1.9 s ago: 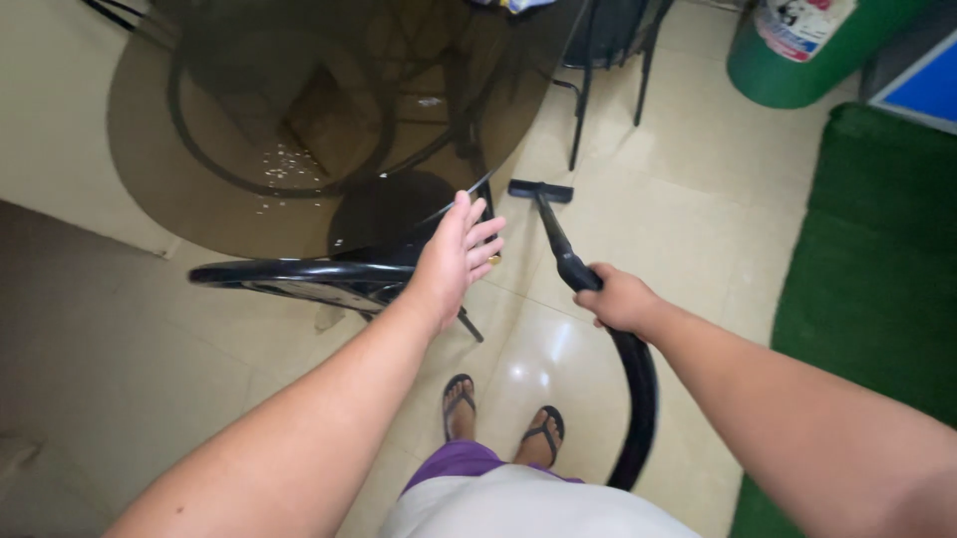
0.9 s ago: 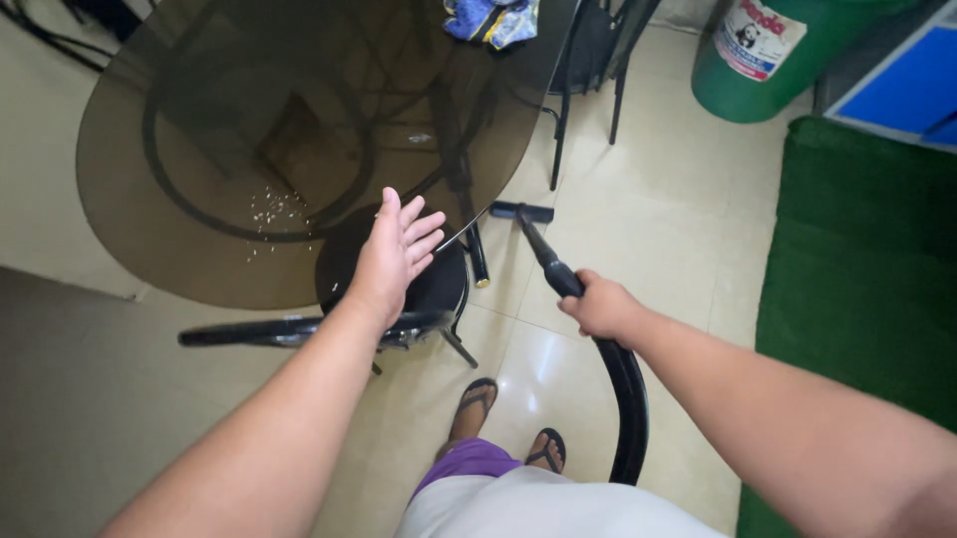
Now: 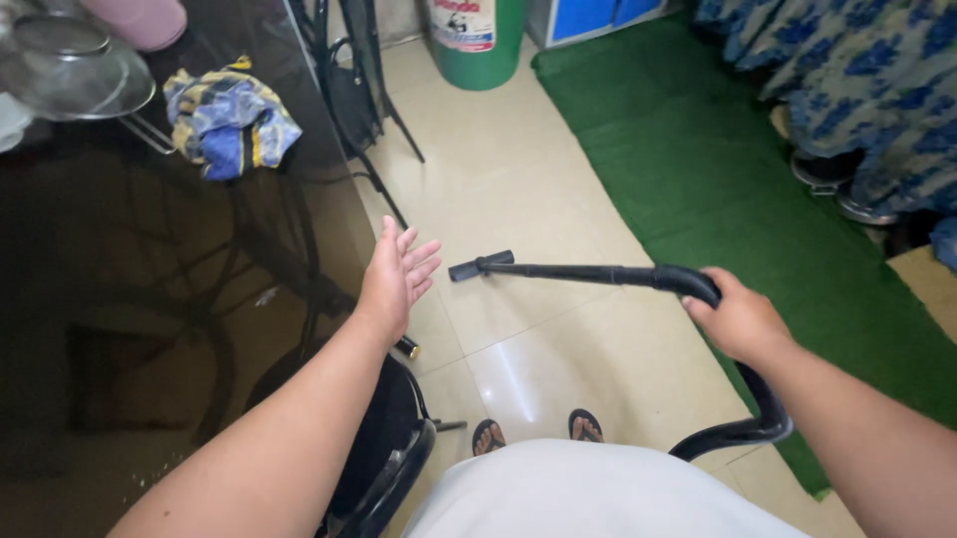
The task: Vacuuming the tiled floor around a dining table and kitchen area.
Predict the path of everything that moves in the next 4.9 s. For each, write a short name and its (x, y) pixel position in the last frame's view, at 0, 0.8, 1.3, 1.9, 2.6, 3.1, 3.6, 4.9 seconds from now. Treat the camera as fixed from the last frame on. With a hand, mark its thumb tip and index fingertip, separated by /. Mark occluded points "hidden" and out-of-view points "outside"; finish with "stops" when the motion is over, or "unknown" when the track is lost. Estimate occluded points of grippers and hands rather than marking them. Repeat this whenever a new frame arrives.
black vacuum wand with hose and floor nozzle: (616, 275) (523, 257) (501, 213) (469, 224) (467, 252) (474, 264) (495, 255) (628, 272)
left hand: (387, 219)/(413, 230) (335, 222)/(368, 229) (336, 211)/(365, 224) (357, 203)/(384, 217) (350, 225)/(378, 233) (331, 247)/(364, 252) (327, 230)/(363, 237) (430, 213)/(452, 225)
right hand: (686, 303)/(704, 272) (550, 290)/(558, 264) (525, 244)/(527, 227) (499, 264)/(483, 239) (515, 291)/(484, 272) (516, 296)/(493, 276) (532, 291)/(538, 278) (686, 295)/(714, 299)

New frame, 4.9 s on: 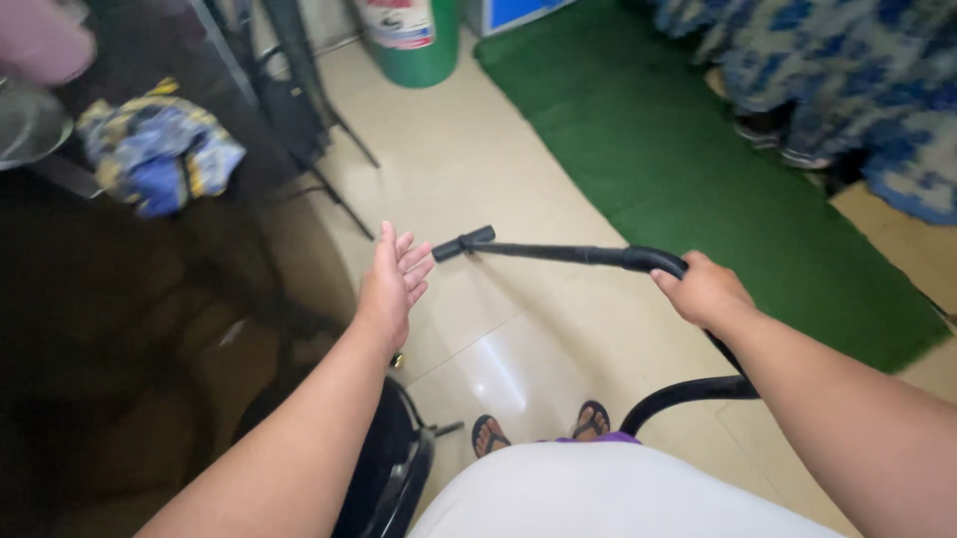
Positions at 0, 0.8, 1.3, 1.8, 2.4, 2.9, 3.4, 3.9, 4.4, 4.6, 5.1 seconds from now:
black vacuum wand with hose and floor nozzle: (595, 256) (676, 278) (627, 274) (673, 265) (713, 301) (615, 314) (592, 293) (645, 278) (646, 294) (627, 301) (624, 310)
left hand: (386, 228)/(412, 235) (490, 218)/(506, 233) (465, 220)/(483, 233) (452, 221)/(472, 234) (478, 218)/(496, 232) (478, 227)/(493, 240) (465, 232)/(482, 247) (486, 232)/(500, 248) (499, 227)/(513, 246) (501, 225)/(515, 244) (561, 281)/(557, 290)
right hand: (654, 271)/(681, 270) (743, 311)/(766, 322) (662, 315)/(683, 303) (754, 303)/(785, 305) (805, 353)/(841, 357) (635, 380)/(653, 368) (587, 354)/(600, 334) (665, 315)/(687, 322) (668, 327)/(670, 351) (638, 349)/(650, 359) (643, 363)/(658, 358)

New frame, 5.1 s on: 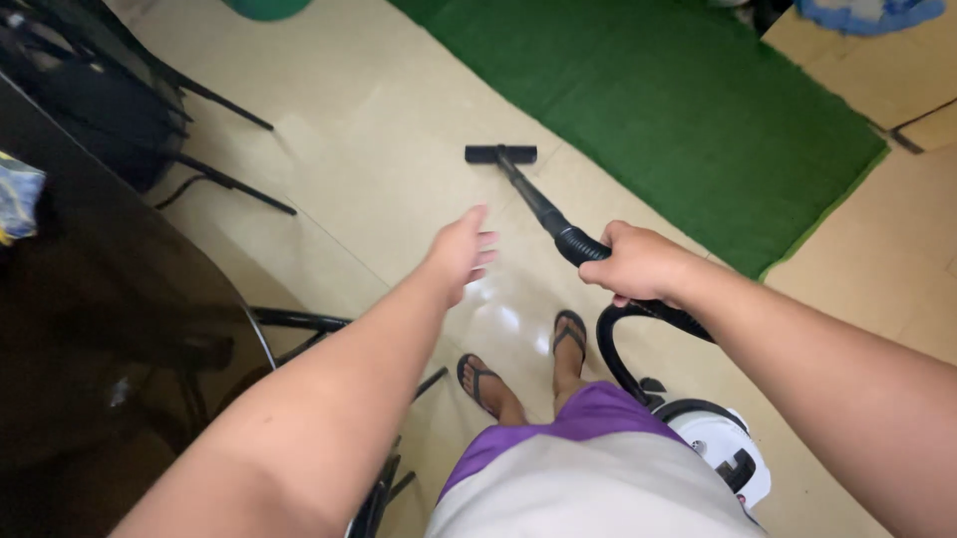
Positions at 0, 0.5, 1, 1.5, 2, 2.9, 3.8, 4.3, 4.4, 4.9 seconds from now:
black vacuum wand with hose and floor nozzle: (552, 221) (583, 268) (553, 206) (532, 119) (529, 150) (580, 133) (526, 76) (483, 91) (483, 90) (455, 61)
left hand: (481, 208)/(485, 216) (576, 231)/(583, 249) (527, 162)/(544, 178) (490, 65)/(508, 82) (532, 133)/(545, 146) (569, 160)/(562, 159) (366, 77)/(403, 82) outside/(322, 14) outside/(312, 12) (243, 31)/(295, 48)
right hand: (584, 273)/(600, 261) (623, 337)/(646, 332) (593, 248)/(618, 271) (581, 201)/(612, 197) (587, 213)/(618, 195) (603, 161)/(616, 153) (545, 91)/(554, 103) (511, 131)/(517, 115) (517, 125)/(523, 108) (483, 88)/(496, 85)

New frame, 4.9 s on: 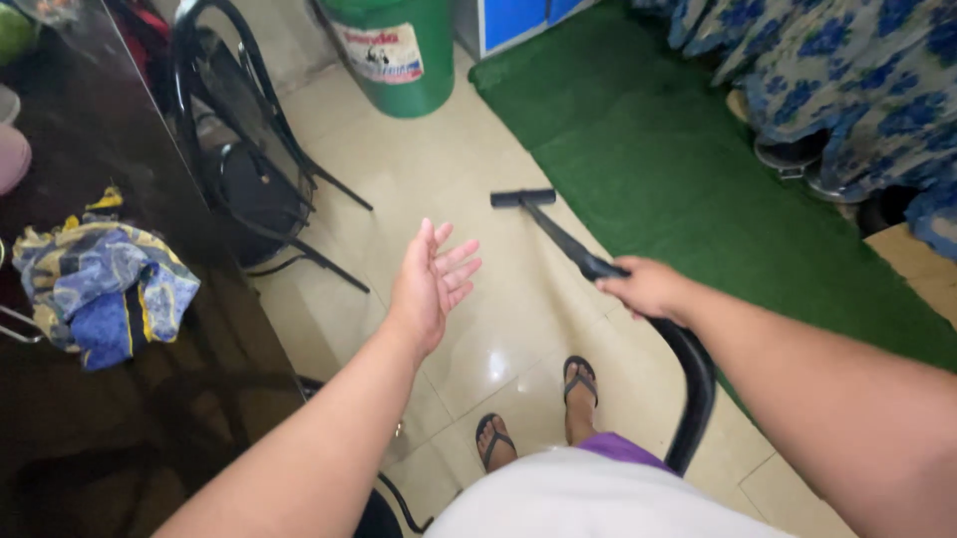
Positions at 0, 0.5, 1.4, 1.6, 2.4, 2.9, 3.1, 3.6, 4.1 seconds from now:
black vacuum wand with hose and floor nozzle: (577, 254) (556, 218) (533, 192) (546, 179) (574, 136) (551, 141) (573, 148) (600, 133) (558, 123)
left hand: (425, 229)/(451, 229) (431, 212)/(449, 218) (368, 210)/(385, 213) (365, 207)/(383, 208) (379, 92)/(402, 110) (363, 78)/(389, 98) (352, 80)/(381, 101) (348, 52)/(382, 76) (357, 47)/(389, 73)
right hand: (598, 289)/(607, 282) (573, 247)/(579, 248) (570, 208)/(579, 198) (585, 187)/(595, 174) (616, 153)/(636, 130) (573, 165)/(601, 162) (607, 169)/(636, 172) (641, 144)/(672, 146) (584, 143)/(610, 154)

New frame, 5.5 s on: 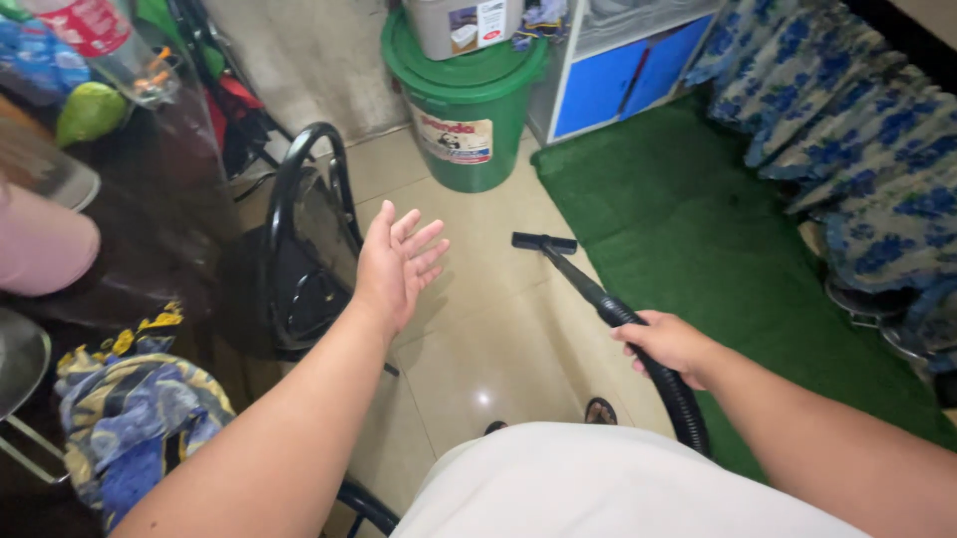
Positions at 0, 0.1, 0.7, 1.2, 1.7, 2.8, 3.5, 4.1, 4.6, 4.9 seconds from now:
black vacuum wand with hose and floor nozzle: (592, 293) (570, 288) (534, 262) (555, 226) (623, 235) (595, 213) (619, 199) (534, 243) (484, 288) (491, 288)
black metal chair: (311, 257) (311, 257) (311, 257) (311, 257) (311, 257) (311, 257) (311, 257) (311, 257) (346, 273) (338, 242)
left hand: (388, 206)/(417, 214) (367, 204)/(399, 211) (339, 220)/(371, 227) (371, 192)/(399, 205) (397, 172)/(425, 186) (387, 213)/(415, 226) (384, 199)/(411, 211) (310, 252)/(263, 239) (367, 259)/(333, 255) (329, 209)/(307, 198)
right hand: (614, 333)/(621, 337) (589, 332)/(593, 333) (560, 290)/(574, 277) (577, 247)/(587, 240) (663, 259)/(683, 253) (616, 230)/(639, 219) (642, 218)/(666, 205) (553, 266)/(561, 269) (519, 315)/(517, 300) (529, 316)/(526, 298)

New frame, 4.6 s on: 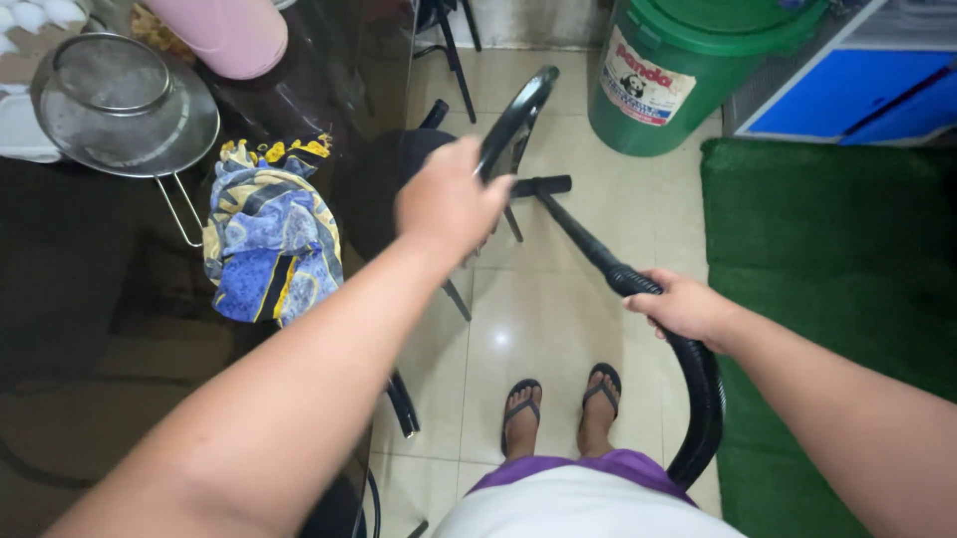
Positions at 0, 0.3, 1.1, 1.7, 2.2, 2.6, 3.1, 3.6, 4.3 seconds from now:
black vacuum wand with hose and floor nozzle: (601, 259) (608, 262) (690, 313) (558, 292) (526, 307) (551, 313) (587, 299) (657, 368) (567, 386)
black metal chair: (476, 182) (478, 146) (450, 151) stops
left hand: (510, 179)/(477, 159) (491, 107)/(475, 86) (458, 85)/(439, 56) (328, 276)/(332, 258) (306, 437)/(314, 395) (311, 468)/(328, 416) (343, 463)/(353, 418) (327, 437)/(353, 383) (327, 416)/(377, 352)
right hand: (626, 304)/(629, 286) (636, 310)/(640, 289) (738, 367)/(743, 346) (597, 335)/(596, 310) (574, 336)/(564, 311) (608, 338)/(592, 310) (624, 325)/(637, 298) (724, 407)/(724, 381) (594, 431)/(611, 375)

